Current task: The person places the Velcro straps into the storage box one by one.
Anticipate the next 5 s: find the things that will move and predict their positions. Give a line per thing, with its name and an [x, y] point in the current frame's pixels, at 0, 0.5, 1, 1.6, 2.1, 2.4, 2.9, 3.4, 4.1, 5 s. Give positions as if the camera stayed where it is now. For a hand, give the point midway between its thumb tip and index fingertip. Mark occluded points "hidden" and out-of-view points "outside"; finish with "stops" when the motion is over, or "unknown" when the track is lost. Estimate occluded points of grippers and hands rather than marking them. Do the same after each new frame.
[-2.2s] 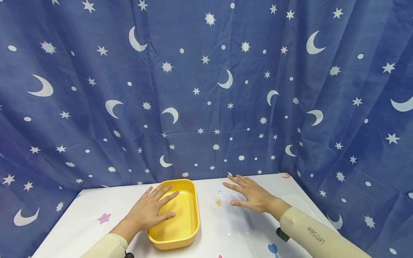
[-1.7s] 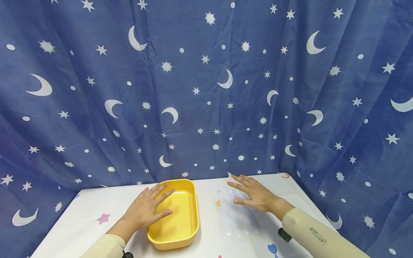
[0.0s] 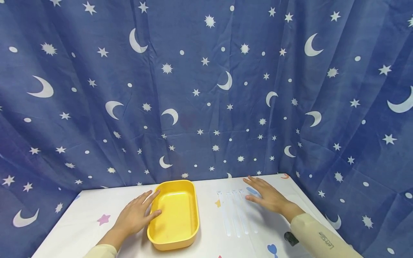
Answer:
left hand: [159, 199] [158, 197] [156, 195] [154, 197] [155, 198] [155, 199] [153, 201] stops
right hand: [244, 188] [247, 191] [249, 193] [250, 195] [249, 196] [248, 198] [248, 200] [248, 202] [247, 205] [247, 206]

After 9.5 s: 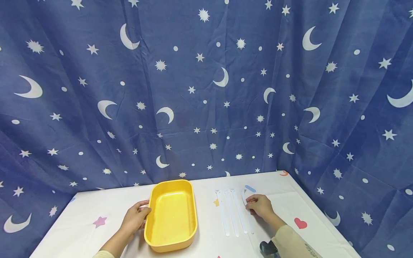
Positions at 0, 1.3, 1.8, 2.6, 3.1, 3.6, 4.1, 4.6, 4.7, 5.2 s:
white Velcro strap: [249, 211] [248, 212] [249, 212] [245, 212] [240, 210] [236, 209] [231, 207] [227, 205] [225, 205] [222, 204]
right hand: [246, 204] [247, 205] [247, 204] [242, 201] [237, 199] [234, 197] [229, 195] [225, 193] [224, 193] [221, 192]

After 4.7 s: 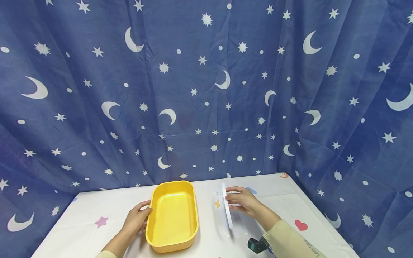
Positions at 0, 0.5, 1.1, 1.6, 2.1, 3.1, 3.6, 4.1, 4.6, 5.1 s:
white Velcro strap: [226, 206] [223, 205] [217, 204] [211, 203] [205, 204] [193, 207] [187, 210] [181, 212] [177, 215] [169, 219]
right hand: [225, 194] [222, 193] [215, 193] [210, 192] [204, 192] [191, 197] [185, 199] [179, 202] [175, 205] [168, 207]

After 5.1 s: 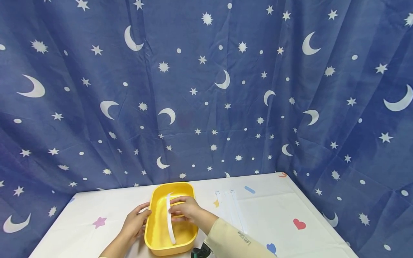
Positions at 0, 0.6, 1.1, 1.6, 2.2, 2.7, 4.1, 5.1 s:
white Velcro strap: [169, 219] [163, 222] stops
right hand: [168, 207] [162, 211] [163, 213] [162, 216] [161, 219] [160, 222] [165, 209] [199, 187]

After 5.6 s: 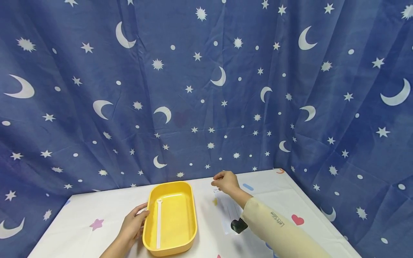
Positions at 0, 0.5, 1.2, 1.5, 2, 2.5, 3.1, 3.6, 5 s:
right hand: [212, 182] [226, 181] [233, 193] [234, 198] [235, 201] stops

